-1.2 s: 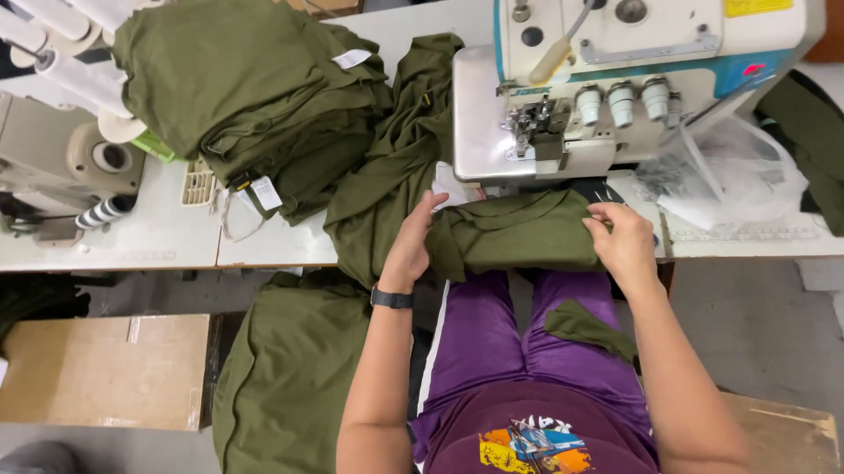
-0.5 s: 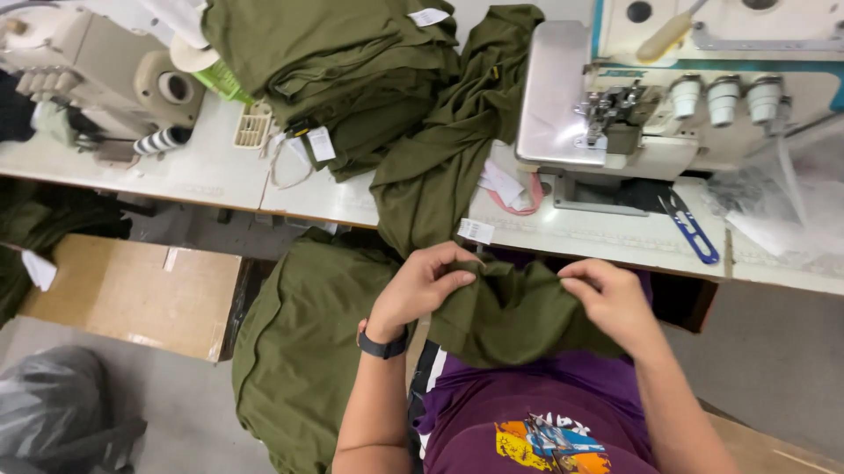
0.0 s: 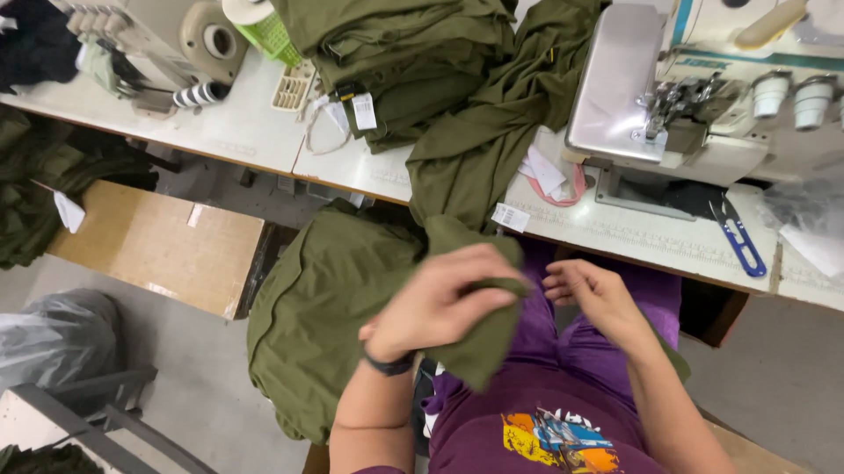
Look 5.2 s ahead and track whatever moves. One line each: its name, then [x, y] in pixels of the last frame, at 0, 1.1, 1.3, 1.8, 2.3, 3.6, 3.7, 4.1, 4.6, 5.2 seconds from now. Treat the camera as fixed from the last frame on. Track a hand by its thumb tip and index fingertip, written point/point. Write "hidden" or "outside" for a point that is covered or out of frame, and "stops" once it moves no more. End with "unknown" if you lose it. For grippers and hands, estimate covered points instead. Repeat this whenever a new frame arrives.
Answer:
olive green fabric panel stack: [477, 305] [509, 300] [508, 297] [514, 292] [508, 280] [508, 298] stops
olive green fabric panel: hidden hidden hidden hidden hidden [530, 194] [519, 209] [525, 219] [522, 228] [535, 217]
left hand: [517, 295]/[531, 284] [480, 265]/[484, 261] [493, 277]/[507, 253] [482, 287]/[480, 273] [530, 326]/[525, 325] [394, 191]/[418, 155] [401, 212]/[427, 183] [396, 224]/[424, 208] [389, 231]/[405, 220] [386, 207]/[395, 204]
right hand: [567, 266]/[547, 270] [588, 262]/[583, 266] [539, 290]/[533, 267] [547, 334]/[539, 316] [556, 315]/[549, 312] [670, 220]/[657, 209] [639, 246]/[614, 230] [639, 266]/[616, 241] [654, 280]/[632, 248] [678, 231]/[676, 223]

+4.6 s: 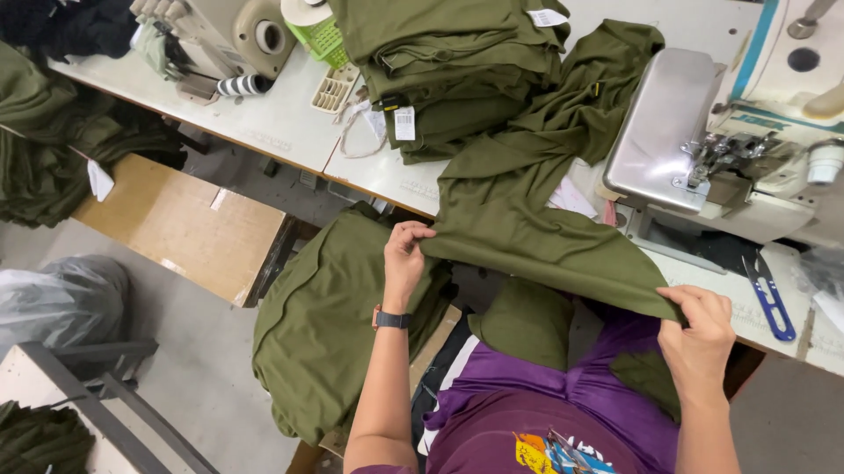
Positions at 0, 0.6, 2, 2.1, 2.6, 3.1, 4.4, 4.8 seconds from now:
olive green fabric panel: [551, 258] [569, 250] [573, 234] [576, 236] [683, 213] [563, 258] [610, 294] [616, 285]
left hand: [416, 244]/[434, 235] [420, 221]/[430, 220] [462, 172]/[459, 168] [462, 174]/[460, 169] [545, 112]/[545, 113] [492, 131]/[511, 137] [633, 268]/[634, 268] [619, 261]/[622, 262]
right hand: [681, 328]/[662, 294] [713, 283]/[712, 276] [703, 245]/[695, 251] [710, 250]/[707, 245] outside [560, 358]/[546, 349] [642, 272]/[636, 276] [639, 284]/[633, 284]

